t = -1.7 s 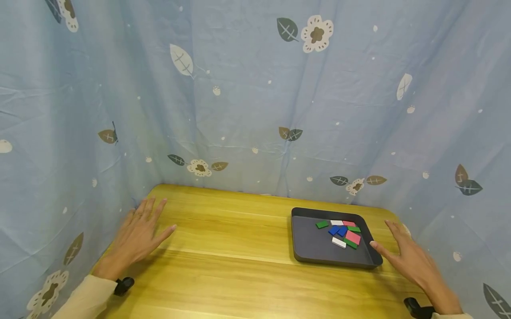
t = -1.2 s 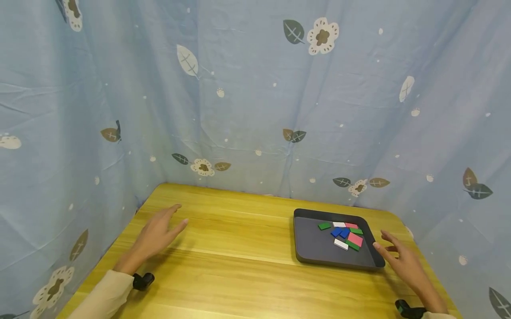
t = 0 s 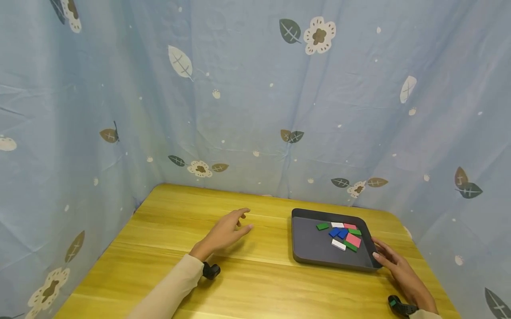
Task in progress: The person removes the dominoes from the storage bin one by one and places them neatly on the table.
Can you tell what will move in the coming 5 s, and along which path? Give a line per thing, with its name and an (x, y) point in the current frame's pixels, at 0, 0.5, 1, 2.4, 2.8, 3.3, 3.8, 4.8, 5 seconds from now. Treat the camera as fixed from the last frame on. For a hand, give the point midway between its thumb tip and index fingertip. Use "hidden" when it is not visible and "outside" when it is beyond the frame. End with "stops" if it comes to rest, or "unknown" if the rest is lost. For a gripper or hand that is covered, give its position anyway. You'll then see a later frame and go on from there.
green domino: (323, 226) (323, 226) (323, 226) (324, 228) (324, 228) (324, 228) (324, 229) (317, 219) (312, 217)
left hand: (250, 218) (282, 218) (305, 217) (321, 231) (321, 227) (322, 229) (322, 230) (315, 221) (310, 218)

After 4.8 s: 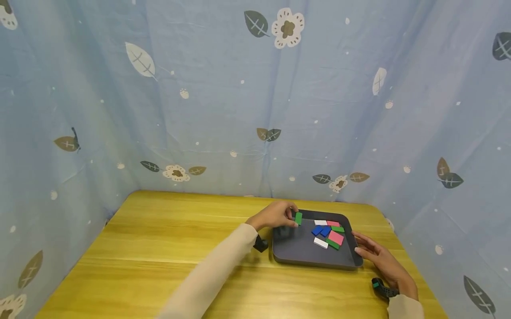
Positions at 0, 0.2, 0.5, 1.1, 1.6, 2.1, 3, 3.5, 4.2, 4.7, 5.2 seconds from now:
green domino: (299, 218) (294, 216) (283, 213) (259, 210) (235, 211) (209, 215) (174, 219) (166, 223) stops
left hand: (297, 220) (291, 218) (281, 215) (257, 212) (233, 213) (206, 217) (170, 220) (162, 223) (160, 224) (165, 220) (196, 211)

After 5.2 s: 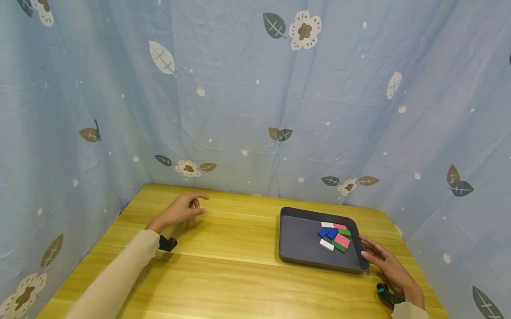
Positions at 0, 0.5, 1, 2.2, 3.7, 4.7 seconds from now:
left hand: (206, 206) (241, 207) (272, 210) (316, 224) (320, 233) (322, 234)

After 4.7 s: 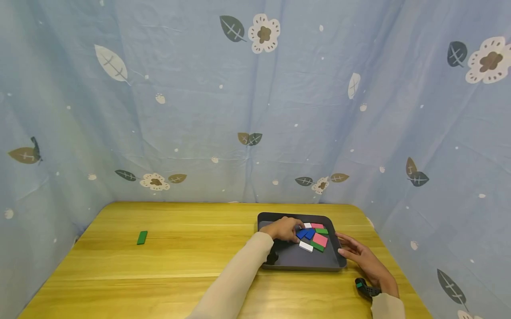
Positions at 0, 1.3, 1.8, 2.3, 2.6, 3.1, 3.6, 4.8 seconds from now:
blue domino: (302, 233) (302, 238) (300, 229) (290, 224) (274, 220) (253, 213) (225, 217) (176, 225)
left hand: (300, 236) (299, 239) (298, 231) (288, 226) (271, 222) (251, 215) (222, 219) (174, 226)

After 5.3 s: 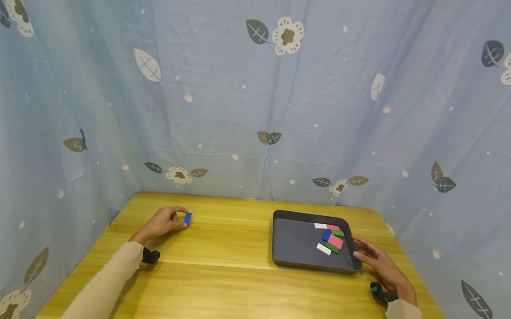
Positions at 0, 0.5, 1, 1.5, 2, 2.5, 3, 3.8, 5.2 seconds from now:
blue domino: (188, 218) (184, 221) (180, 222) stops
left hand: (185, 219) (181, 220) (178, 222) (176, 225) (182, 213) (215, 207) (256, 210) (305, 227) (315, 253)

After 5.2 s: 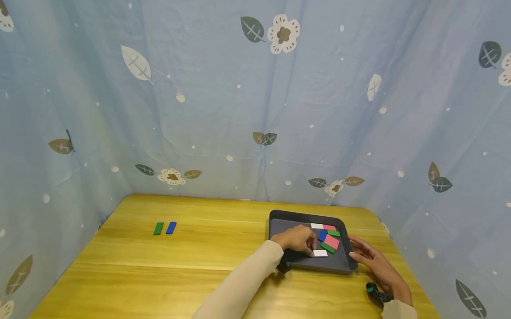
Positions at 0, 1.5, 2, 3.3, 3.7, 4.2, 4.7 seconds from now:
white domino: (320, 253) (319, 253) (320, 253) (318, 252) (312, 241) (297, 230) (275, 221)
left hand: (312, 254) (316, 254) (315, 253) (315, 254) (310, 243) (295, 232) (273, 224)

